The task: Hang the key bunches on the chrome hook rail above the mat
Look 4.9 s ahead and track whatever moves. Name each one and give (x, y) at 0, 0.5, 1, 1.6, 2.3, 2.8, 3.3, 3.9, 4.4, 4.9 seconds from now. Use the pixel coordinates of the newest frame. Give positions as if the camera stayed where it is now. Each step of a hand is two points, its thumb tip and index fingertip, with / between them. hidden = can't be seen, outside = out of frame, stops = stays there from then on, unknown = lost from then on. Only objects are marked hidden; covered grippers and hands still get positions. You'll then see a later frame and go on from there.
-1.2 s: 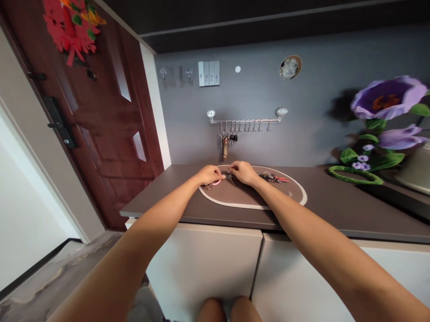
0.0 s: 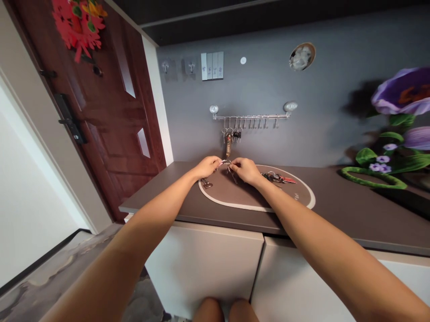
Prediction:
key bunch with pink loop strap: (226, 165) (224, 161) (225, 161) (229, 163) (241, 151) (243, 138) (241, 139) (242, 142) stops
left hand: (222, 161)/(222, 167) (223, 155)/(224, 160) (224, 155)/(226, 160) (228, 162)/(230, 161) (229, 166)/(227, 172) (227, 168)/(226, 174) (227, 168)/(225, 174) (227, 168)/(225, 174) (226, 169)/(224, 171) (215, 177)/(217, 175)
right hand: (231, 165)/(229, 167) (234, 155)/(232, 156) (233, 154)/(233, 156) (239, 151)/(238, 154) (250, 140)/(250, 143) (251, 129)/(251, 128) (247, 132)/(248, 131) (250, 135)/(249, 134) (245, 141)/(245, 140) (231, 160)/(230, 159)

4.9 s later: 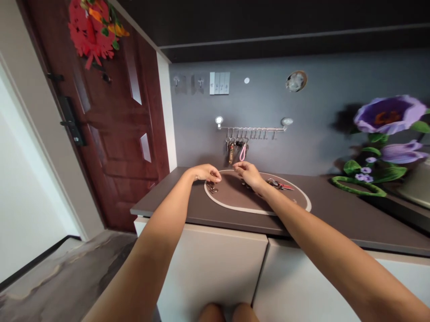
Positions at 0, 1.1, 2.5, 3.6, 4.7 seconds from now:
small silver key bunch: (212, 189) (220, 183) (227, 170) (239, 165) (252, 146)
left hand: (221, 183)/(221, 181) (218, 183)/(217, 181) (227, 161)/(223, 163) (236, 164)/(231, 166) (243, 172)/(240, 178)
right hand: (235, 168)/(233, 166) (233, 177)/(228, 177) (231, 173)/(229, 170) (244, 160)/(242, 163) (256, 137)/(256, 138)

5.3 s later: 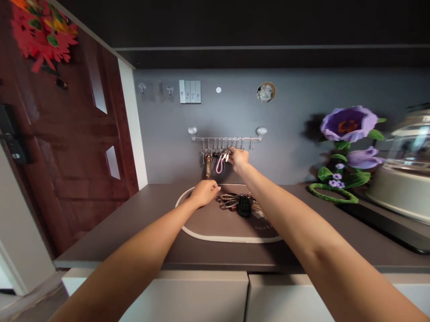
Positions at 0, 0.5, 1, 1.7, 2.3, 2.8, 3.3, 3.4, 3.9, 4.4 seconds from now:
key bunch with silver tag and black-headed key: hidden hidden hidden (224, 198) (226, 199) (222, 197) (218, 189) (217, 188) (215, 182) (211, 177)
left hand: (221, 187)/(218, 193) (220, 187)/(217, 192) (219, 187)/(218, 191) (219, 196)/(218, 194) (224, 203)/(220, 206) (217, 192)/(218, 194) (211, 179)/(211, 178) (209, 177)/(209, 176) (204, 170)/(204, 168) (202, 164)/(203, 161)
right hand: (231, 148)/(231, 149) (230, 151)/(230, 151) (230, 153)/(230, 154) (232, 158)/(231, 155) (242, 173)/(241, 169) (244, 179)/(239, 177) (243, 179)/(238, 177) (243, 179)/(237, 177) (241, 181)/(235, 179) (230, 184)/(225, 182)

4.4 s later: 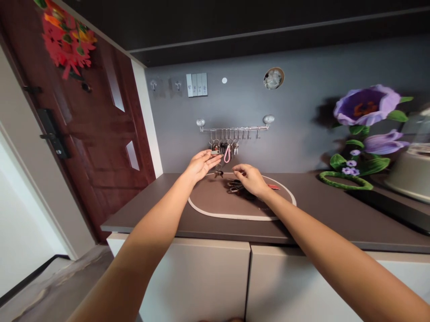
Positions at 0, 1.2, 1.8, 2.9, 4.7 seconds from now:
key bunch with silver tag and black-headed key: (218, 165) (225, 164) (239, 163) (241, 144) (240, 150)
left hand: (210, 153)/(211, 151) (210, 152)/(211, 150) (226, 169)/(224, 168) (230, 172)/(230, 173) (226, 171)/(227, 173)
right hand: (236, 172)/(232, 170) (234, 165)/(233, 167) (247, 156)/(245, 159) (246, 133)/(245, 139) (242, 138)/(242, 142)

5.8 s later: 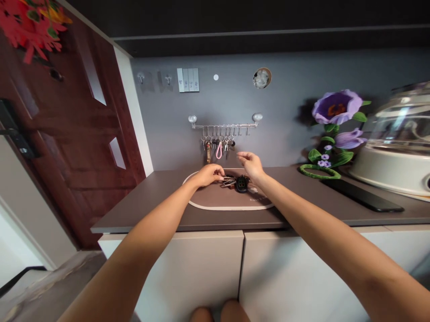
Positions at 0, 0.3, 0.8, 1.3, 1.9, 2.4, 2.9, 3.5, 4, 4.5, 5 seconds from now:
key bunch with brown leather strap and round black fob: hidden (228, 182) (227, 182) (227, 182) (224, 174) (222, 168) (216, 160) (216, 153) (218, 148) (229, 154) (232, 160)
left hand: (224, 179)/(225, 177) (222, 186)/(226, 183) (225, 185)/(234, 182) (225, 185)/(231, 183) (224, 175)/(223, 174) (220, 159)/(222, 158) (213, 149)/(214, 150) (205, 135)/(208, 138) (202, 132)/(206, 134) (207, 146)/(207, 146) (223, 158)/(221, 156)
right hand: (239, 156)/(237, 154) (241, 163)/(239, 161) (242, 163)/(240, 161) (243, 162)/(240, 160) (243, 163)/(240, 161) (242, 163)/(239, 162) (239, 164)/(234, 163) (233, 163)/(229, 161) (223, 153)/(222, 156) (235, 148)/(234, 152) (239, 147)/(234, 149)

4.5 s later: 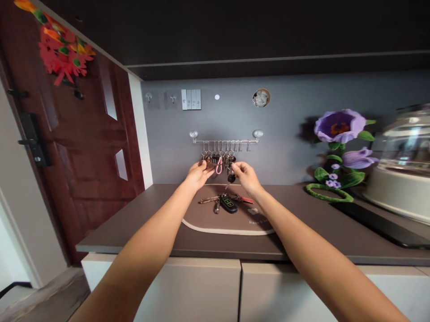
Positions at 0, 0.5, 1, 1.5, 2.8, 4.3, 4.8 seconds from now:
key bunch with brown leather strap and round black fob: (227, 170) (231, 176) (231, 177) (227, 179) (239, 163) (235, 166) (235, 166)
left hand: (206, 161)/(205, 161) (221, 174)/(220, 172) (228, 170)/(230, 168) (226, 170)/(226, 170) (220, 169)/(222, 170) (227, 184)/(225, 182) (226, 195)/(222, 196)
right hand: (233, 164)/(232, 168) (237, 163)/(233, 165) (233, 166)/(229, 164) (229, 168)/(228, 170) (241, 148)/(240, 150) (239, 171)/(238, 170) (232, 186)/(230, 185)

